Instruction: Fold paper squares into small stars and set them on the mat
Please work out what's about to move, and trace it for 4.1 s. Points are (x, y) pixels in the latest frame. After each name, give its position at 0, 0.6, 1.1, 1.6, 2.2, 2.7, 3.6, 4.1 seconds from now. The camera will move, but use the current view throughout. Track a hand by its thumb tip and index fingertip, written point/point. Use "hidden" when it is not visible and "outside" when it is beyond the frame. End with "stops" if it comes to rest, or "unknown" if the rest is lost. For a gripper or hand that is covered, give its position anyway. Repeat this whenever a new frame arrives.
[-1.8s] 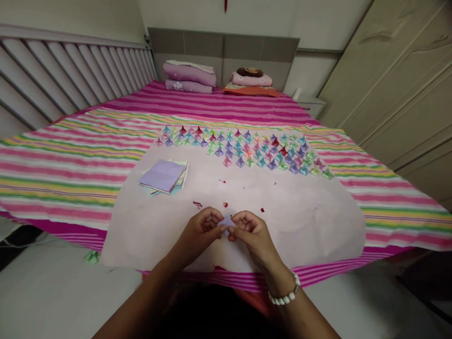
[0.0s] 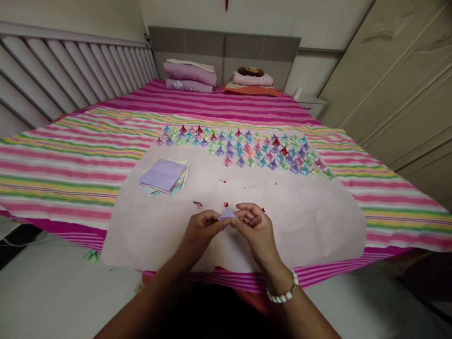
small lavender origami star: (228, 215) (228, 216) (228, 219) (226, 219) (226, 215) (221, 214) (212, 209) (210, 208)
left hand: (232, 220)/(227, 225) (227, 216)/(227, 222) (229, 224)/(233, 216) (228, 223)/(232, 218) (224, 217)/(226, 216) (222, 214)/(222, 214) (212, 208)/(205, 217) (206, 205)/(202, 216)
right hand: (230, 219)/(238, 207) (232, 219)/(237, 201) (230, 221)/(240, 200) (230, 220)/(238, 209) (231, 216)/(235, 202) (227, 211)/(232, 193) (213, 205)/(216, 192) (213, 204)/(215, 188)

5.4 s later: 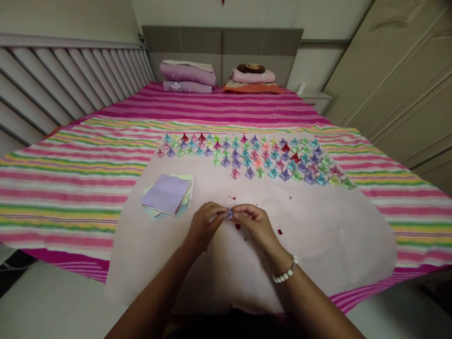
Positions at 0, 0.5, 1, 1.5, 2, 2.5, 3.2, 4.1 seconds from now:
small lavender origami star: (228, 214) (228, 202) (229, 201) (230, 201) (229, 200) (230, 200) (213, 179) (209, 158)
left hand: (226, 213)/(230, 212) (224, 201)/(229, 202) (224, 204)/(228, 204) (227, 204)/(230, 202) (221, 202)/(225, 201) (223, 208)/(228, 205) (206, 189)/(210, 188) (204, 162)/(205, 165)
right hand: (233, 214)/(233, 210) (231, 202)/(228, 200) (232, 203)/(229, 203) (233, 203)/(231, 203) (238, 203)/(232, 203) (239, 203)/(232, 202) (240, 201)/(236, 195) (240, 201)/(236, 195)

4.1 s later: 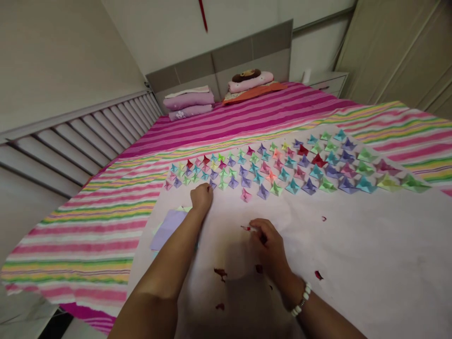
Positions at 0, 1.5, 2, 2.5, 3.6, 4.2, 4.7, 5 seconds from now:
lavender paper square: (168, 230) (176, 230) (176, 230) (176, 231) (141, 230) (194, 274) outside outside
left hand: (210, 188)/(212, 190) (192, 245)/(180, 224) (188, 245)/(179, 224) (188, 249)/(181, 225) (127, 235)/(135, 227) (179, 253)/(186, 243) (208, 278)/(226, 271) (222, 294)/(222, 265)
right hand: (256, 233)/(250, 226) (253, 235)/(249, 230) (252, 235)/(248, 229) (253, 235)/(248, 230) (251, 235)/(249, 229) (242, 257)/(243, 237) (227, 315)/(231, 267) (226, 325)/(233, 310)

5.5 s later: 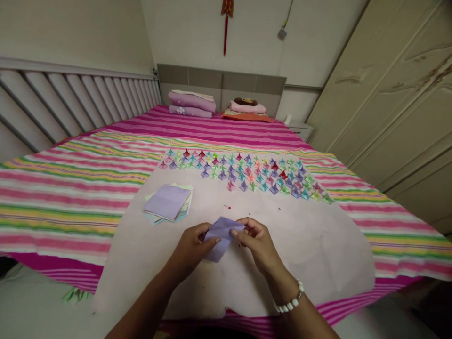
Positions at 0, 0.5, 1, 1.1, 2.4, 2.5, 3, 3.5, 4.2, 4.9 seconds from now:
lavender paper square: (222, 237) (222, 215) (208, 225) (212, 227) (224, 229) (225, 228) (230, 233) (230, 239) (224, 241) (226, 243)
left hand: (222, 238)/(222, 235) (218, 225)/(222, 222) (213, 224)/(220, 220) (215, 227)/(222, 222) (224, 237)/(220, 234) (221, 235)/(211, 232) (221, 238)/(220, 224) (223, 238)/(222, 237) (218, 234)/(218, 228) (218, 236)/(218, 229)
right hand: (231, 231)/(233, 228) (231, 228)/(234, 226) (231, 245)/(229, 220) (234, 243)/(222, 229) (229, 235)/(232, 238) (228, 236)/(231, 238) (228, 235)/(227, 227) (224, 239)/(232, 217) (239, 222)/(232, 225) (232, 226)/(230, 227)

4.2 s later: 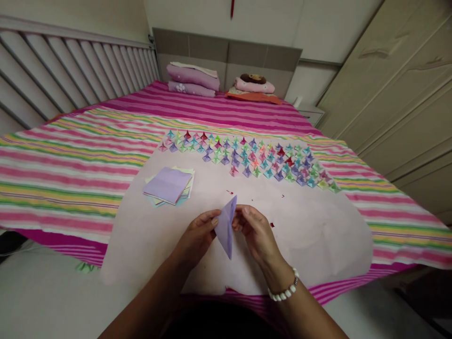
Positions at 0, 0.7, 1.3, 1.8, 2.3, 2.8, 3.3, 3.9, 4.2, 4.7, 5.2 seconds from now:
lavender paper square: (227, 226) (228, 228) (227, 225) (226, 224) (230, 222) (227, 220) (222, 219) (222, 220) (228, 218) (232, 203) (233, 204)
left hand: (221, 220)/(221, 213) (220, 221)/(221, 214) (220, 219)/(220, 213) (220, 219)/(222, 213) (225, 218)/(222, 213) (230, 217)/(224, 204) (224, 215)/(220, 200) (222, 215)/(224, 202) (222, 215)/(228, 204) (230, 211)/(236, 203) (231, 210)/(228, 215)
right hand: (243, 208)/(235, 211) (236, 212)/(233, 212) (228, 219)/(227, 215) (230, 216)/(229, 212) (226, 221)/(227, 212) (230, 217)/(223, 209) (231, 218)/(219, 205) (234, 218)/(222, 204) (237, 212)/(233, 207) (246, 202)/(240, 201) (234, 208)/(236, 211)

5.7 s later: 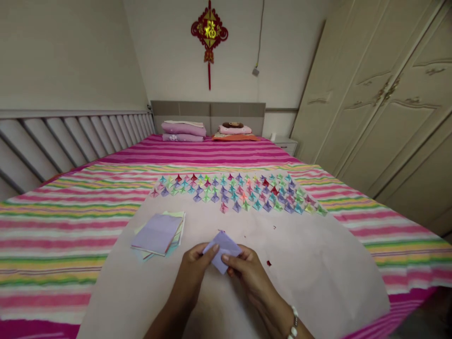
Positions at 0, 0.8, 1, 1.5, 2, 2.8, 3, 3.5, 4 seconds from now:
left hand: (220, 244)/(224, 251) (225, 253)/(228, 253) (228, 260)/(228, 256) (224, 261)/(225, 257) (224, 264)/(225, 261) (209, 251)/(222, 251) (214, 252)/(223, 254) (222, 255)/(227, 257) (216, 252)/(215, 243)
right hand: (222, 253)/(223, 257) (225, 257)/(228, 256) (226, 258)/(230, 255) (229, 262)/(231, 244) (227, 262)/(227, 255) (233, 265)/(221, 261) (232, 267)/(220, 265) (222, 259)/(228, 253) (230, 252)/(232, 258)

